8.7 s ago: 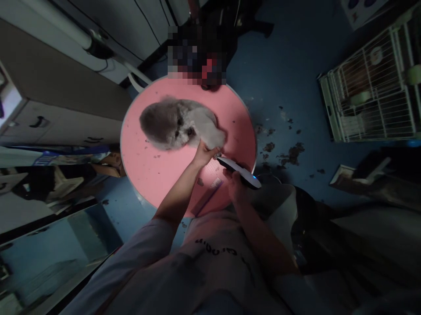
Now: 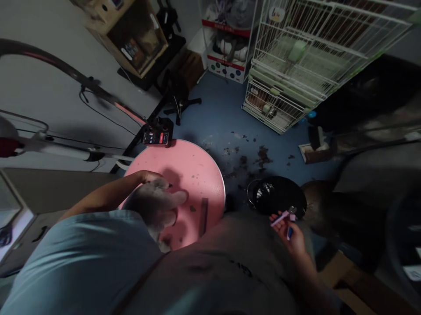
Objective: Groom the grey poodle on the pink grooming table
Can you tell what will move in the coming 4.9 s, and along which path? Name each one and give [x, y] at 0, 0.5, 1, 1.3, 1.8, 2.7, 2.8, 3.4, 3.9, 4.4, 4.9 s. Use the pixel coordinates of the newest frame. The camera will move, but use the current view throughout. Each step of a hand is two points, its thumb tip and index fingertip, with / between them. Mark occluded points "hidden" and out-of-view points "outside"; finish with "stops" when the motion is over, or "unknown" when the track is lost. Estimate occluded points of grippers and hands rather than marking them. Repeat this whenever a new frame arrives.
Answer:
pink and blue nail clippers: [286, 220] [194, 171] [194, 177] [203, 182] [201, 186] [201, 187] [201, 187] [200, 187] [202, 185] [199, 189] [199, 189]
grey poodle: [154, 206] [159, 221] [161, 219] [161, 221] [160, 223] stops
left hand: [169, 183]/[167, 183] [189, 188]/[190, 186] [193, 189]/[191, 187] [192, 188]/[190, 185] [190, 191]/[189, 189] [188, 187]/[190, 186] [187, 187]/[190, 186] [189, 188]/[189, 188] stops
right hand: [286, 219]/[280, 214] [194, 177]/[195, 168] [194, 178]/[194, 168] [201, 185]/[196, 173] [203, 189]/[195, 178] [202, 189]/[197, 177] [202, 189]/[197, 177] [201, 190]/[196, 177] [201, 188]/[199, 177] [200, 191]/[197, 179] [200, 192]/[197, 180]

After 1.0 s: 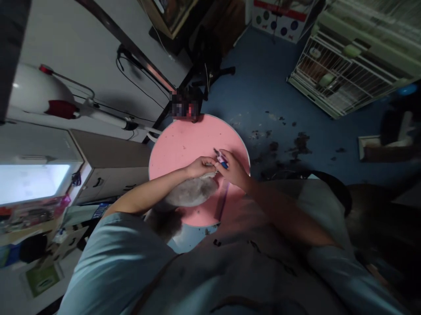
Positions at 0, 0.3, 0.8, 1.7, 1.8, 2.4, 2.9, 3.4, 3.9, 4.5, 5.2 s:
pink and blue nail clippers: [221, 159] [230, 165] [227, 169] [228, 170] [227, 171] [227, 171] [229, 169] [225, 172] stops
right hand: [221, 160]/[222, 149] [228, 169]/[224, 155] [229, 173]/[222, 160] [228, 173]/[225, 160] [228, 173]/[224, 159] [227, 174]/[224, 160] [228, 172]/[226, 160] [226, 175]/[224, 161] stops

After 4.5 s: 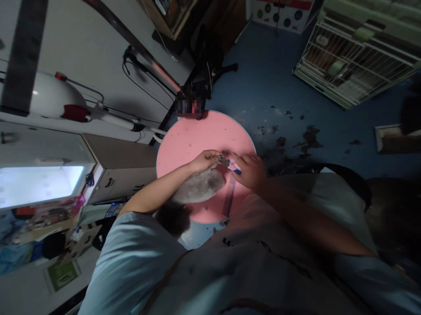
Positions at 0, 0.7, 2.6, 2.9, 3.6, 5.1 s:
black and white electric hair trimmer: hidden hidden hidden hidden [282, 187] [268, 178]

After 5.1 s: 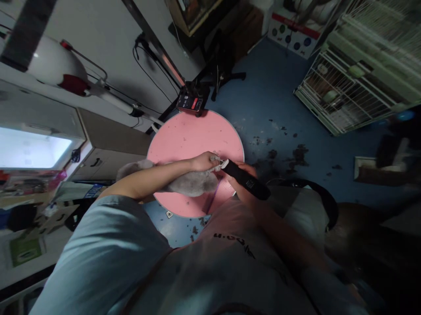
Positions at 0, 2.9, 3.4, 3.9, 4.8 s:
black and white electric hair trimmer: [246, 179] [260, 163] [255, 158] [253, 160] [246, 164]
grey poodle: [181, 184] [187, 187] [186, 190] [185, 191] [188, 170]
left hand: [220, 164]/[219, 167] [224, 168]/[221, 172] [222, 171]/[222, 176] [222, 172]/[223, 175] [223, 183]/[218, 186]
right hand: [227, 176]/[236, 168] [246, 158]/[245, 160] [240, 161]/[238, 163] [241, 162]/[242, 162] [234, 171]/[231, 166]

